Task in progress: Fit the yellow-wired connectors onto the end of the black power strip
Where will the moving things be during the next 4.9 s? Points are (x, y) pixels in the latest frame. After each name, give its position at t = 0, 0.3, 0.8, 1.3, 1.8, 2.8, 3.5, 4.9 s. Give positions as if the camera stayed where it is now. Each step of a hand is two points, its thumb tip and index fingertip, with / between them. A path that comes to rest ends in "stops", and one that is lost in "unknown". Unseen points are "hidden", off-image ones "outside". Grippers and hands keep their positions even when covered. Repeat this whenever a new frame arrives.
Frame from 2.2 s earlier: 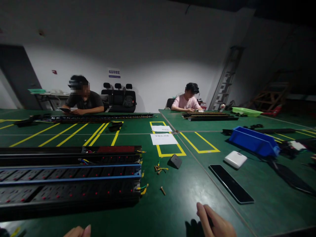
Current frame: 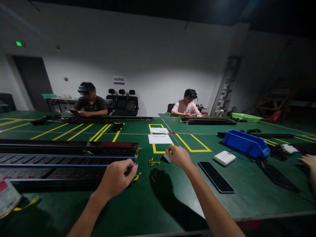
set of dark gray metal brackets: (167, 157) (167, 156) (168, 154) (172, 149) (169, 150) (169, 151) (169, 151) (171, 152)
left hand: (135, 166)/(132, 173) (146, 159)/(142, 161) (138, 155)/(131, 160) (134, 150)/(125, 155) (136, 152)/(127, 156) stops
right hand: (167, 151)/(169, 154) (162, 157)/(166, 147) (165, 158)/(166, 149) (167, 149)/(170, 142) (165, 153)/(167, 147) (165, 153)/(167, 146) (165, 153)/(166, 146) (171, 154)/(172, 148)

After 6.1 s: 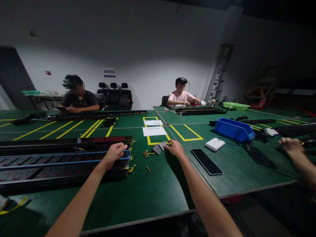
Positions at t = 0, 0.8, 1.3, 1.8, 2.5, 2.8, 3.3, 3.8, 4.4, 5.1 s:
right hand: (165, 145)/(168, 143) (155, 148)/(157, 143) (156, 148)/(158, 141) (168, 148)/(169, 142) (170, 149)/(170, 142) (160, 146)/(162, 142) (163, 145)/(164, 139) (169, 150)/(169, 142) (162, 147)/(164, 139) (168, 140)/(171, 135)

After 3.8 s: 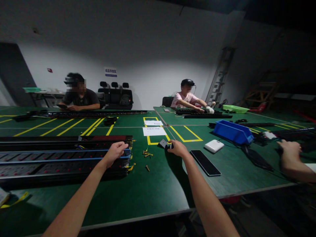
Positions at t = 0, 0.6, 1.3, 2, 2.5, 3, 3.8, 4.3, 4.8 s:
right hand: (169, 150)/(169, 143) (162, 147)/(164, 140) (168, 140)/(171, 135) (165, 145)/(168, 142) (166, 147)/(168, 145) (167, 149)/(168, 142) (164, 140)/(166, 136) (164, 141)/(166, 140) (169, 137)/(170, 138)

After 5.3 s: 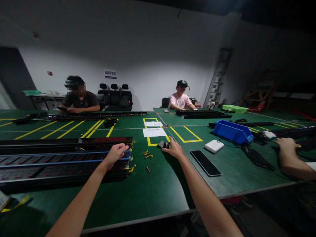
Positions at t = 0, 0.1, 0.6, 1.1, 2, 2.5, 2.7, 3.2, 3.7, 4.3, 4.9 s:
right hand: (163, 149)/(168, 137) (163, 149)/(168, 137) (162, 148)/(167, 137) (161, 147)/(165, 135) (160, 147)/(160, 143) (174, 139)/(171, 139) (167, 146)/(170, 138) (166, 151)/(168, 137) (169, 151)/(172, 139) (177, 135)/(174, 140) unknown

